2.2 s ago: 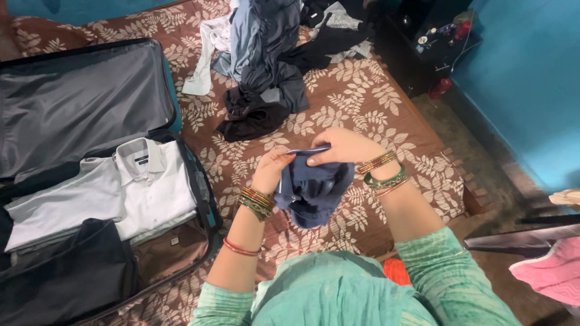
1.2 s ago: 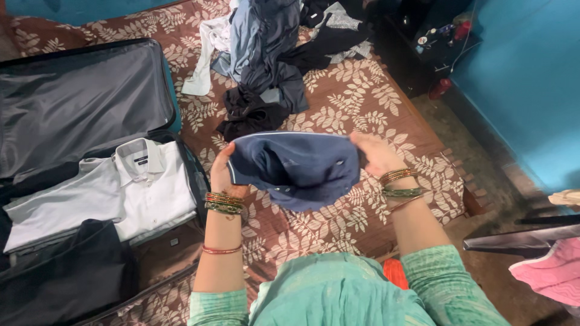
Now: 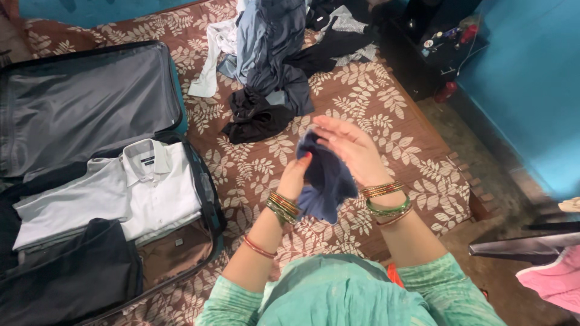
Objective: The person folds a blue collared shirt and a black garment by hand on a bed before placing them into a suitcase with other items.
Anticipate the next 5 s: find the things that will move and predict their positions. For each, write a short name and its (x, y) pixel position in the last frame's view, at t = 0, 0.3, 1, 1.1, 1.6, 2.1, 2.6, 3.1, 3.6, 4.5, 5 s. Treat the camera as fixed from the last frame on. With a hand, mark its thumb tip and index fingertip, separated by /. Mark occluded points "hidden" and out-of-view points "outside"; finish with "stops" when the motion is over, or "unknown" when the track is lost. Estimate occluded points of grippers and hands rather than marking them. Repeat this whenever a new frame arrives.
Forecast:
navy blue polo shirt with white trim: (324, 179) (315, 181) (308, 186) (303, 186) (316, 190) (330, 172) (320, 186) (316, 194) (315, 196) (315, 200) (319, 199)
left hand: (308, 153)/(318, 159) (292, 146)/(305, 152) (306, 150)/(296, 146) (306, 149)/(292, 153) (315, 176)/(308, 161) (298, 179)/(294, 175) (300, 177)/(294, 168) (314, 170)/(312, 168) (309, 171)/(306, 168) (310, 174)/(312, 158) (317, 167)/(314, 152)
right hand: (334, 139)/(323, 122) (325, 157)/(324, 152) (313, 158)/(309, 161) (308, 167)/(307, 168) (324, 145)/(323, 146) (379, 121)/(380, 116) (370, 138)/(369, 131) (320, 168)/(323, 159) (316, 175)/(317, 166) (320, 170)/(313, 162) (330, 162)/(322, 161)

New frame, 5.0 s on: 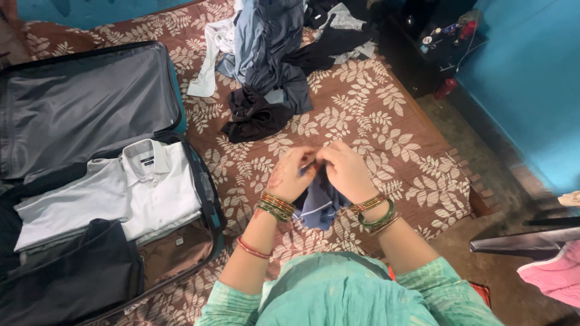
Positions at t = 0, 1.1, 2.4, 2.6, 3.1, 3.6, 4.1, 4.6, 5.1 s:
navy blue polo shirt with white trim: (318, 197) (314, 195) (309, 175) (305, 172) (303, 178) (313, 190) (305, 191) (299, 180) (295, 191)
left hand: (315, 165)/(312, 151) (302, 153)/(302, 154) (261, 148)/(264, 143) (274, 161)/(268, 137) (284, 155)/(279, 134) (285, 155)/(281, 148) (302, 158)/(312, 153) (290, 163)/(297, 140) (269, 182)/(276, 172)
right hand: (329, 161)/(320, 160) (327, 159)/(322, 155) (360, 142)/(361, 136) (349, 153)/(350, 147) (312, 172)/(312, 147) (313, 155)/(315, 161) (332, 120)/(327, 116) (313, 153)/(311, 152) (327, 153)/(327, 148)

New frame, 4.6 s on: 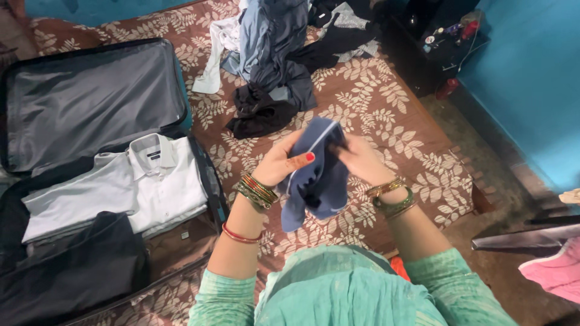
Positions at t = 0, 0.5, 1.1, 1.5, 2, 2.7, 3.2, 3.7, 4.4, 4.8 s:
navy blue polo shirt with white trim: (317, 174) (315, 184) (328, 192) (395, 177) (424, 162) (410, 159) (427, 136) (392, 132) (325, 130) (311, 156)
left hand: (312, 156)/(318, 134) (291, 175)/(296, 166) (292, 148)/(302, 144) (367, 171)/(365, 144) (316, 167)/(306, 166) (392, 174)/(367, 168) (355, 168)/(349, 165) (329, 142)/(320, 150) (289, 194)/(285, 196) (292, 222)/(282, 230)
right hand: (331, 148)/(327, 147) (347, 147)/(347, 142) (358, 163)/(366, 156) (443, 111)/(446, 110) (495, 97)/(489, 99) (466, 78)/(471, 78) (522, 40)/(511, 35) (470, 51)/(464, 42) (285, 70)/(280, 48) (344, 178)/(340, 165)

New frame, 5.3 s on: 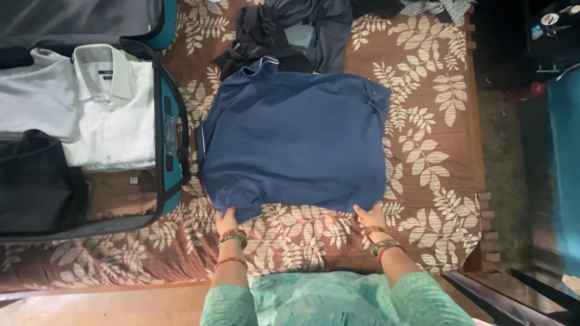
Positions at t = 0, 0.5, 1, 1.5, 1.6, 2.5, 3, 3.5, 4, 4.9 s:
navy blue polo shirt with white trim: (295, 140) (304, 155) (303, 170) (304, 170) (304, 171) (309, 180) (343, 261) (334, 161) (345, 77) (332, 196)
left hand: (233, 203)/(221, 204) (214, 235)/(215, 234) (222, 258)/(216, 258) (224, 252)/(209, 256) (225, 252)/(209, 254) (226, 246)/(231, 251) (84, 278)/(114, 259) (112, 58)/(106, 82) (102, 116)/(91, 86) (232, 274)/(226, 274)
right hand: (353, 202)/(360, 207) (402, 201)/(404, 194) (395, 231)/(401, 228) (397, 244)/(405, 238) (393, 247)/(398, 242) (419, 240)/(418, 236) outside outside outside (448, 260)/(447, 259)

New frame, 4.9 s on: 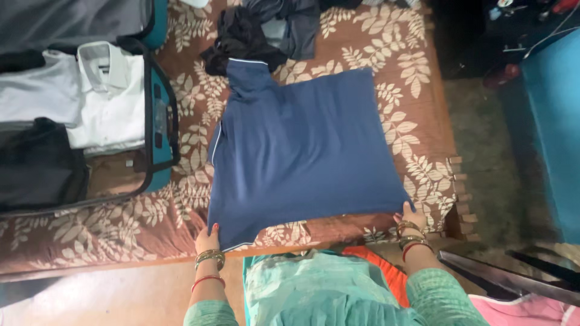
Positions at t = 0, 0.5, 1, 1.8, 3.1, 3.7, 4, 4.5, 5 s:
navy blue polo shirt with white trim: (301, 149) (297, 142) (296, 131) (294, 138) (298, 154) (297, 150) (297, 150) (298, 143) (295, 150)
left hand: (217, 220)/(212, 224) (214, 183)/(216, 174) (222, 171)/(206, 180) (222, 160)/(208, 175) (281, 192)/(277, 174) (261, 140)/(258, 132) (245, 93)/(243, 77) (243, 83)/(239, 82) (238, 96)/(234, 101)
right hand: (406, 196)/(408, 198) (394, 170)/(393, 168) (381, 168)/(384, 172) (373, 157)/(387, 167) (325, 178)/(330, 162) (362, 130)/(368, 120) (347, 89)/(346, 80) (356, 85)/(360, 81) (362, 96)/(368, 97)

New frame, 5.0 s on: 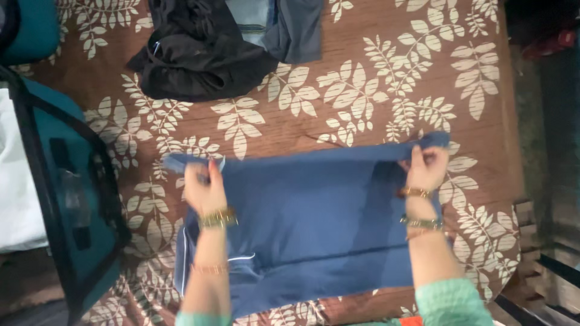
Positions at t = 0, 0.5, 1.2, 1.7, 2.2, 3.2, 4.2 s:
navy blue polo shirt with white trim: (310, 226) (312, 248) (311, 247) (300, 238) (291, 238) (289, 244) (310, 250)
left hand: (212, 164)/(207, 174) (223, 242)/(198, 227) (171, 231)/(164, 232) (160, 232)/(165, 224) (160, 206)/(153, 206) (184, 213)/(172, 200) (290, 232)/(270, 203)
right hand: (416, 147)/(426, 149) (415, 193)/(425, 178) (272, 264)/(277, 241) (263, 253)/(265, 231) (262, 249)/(264, 225) (259, 257)/(264, 235) (413, 191)/(418, 181)

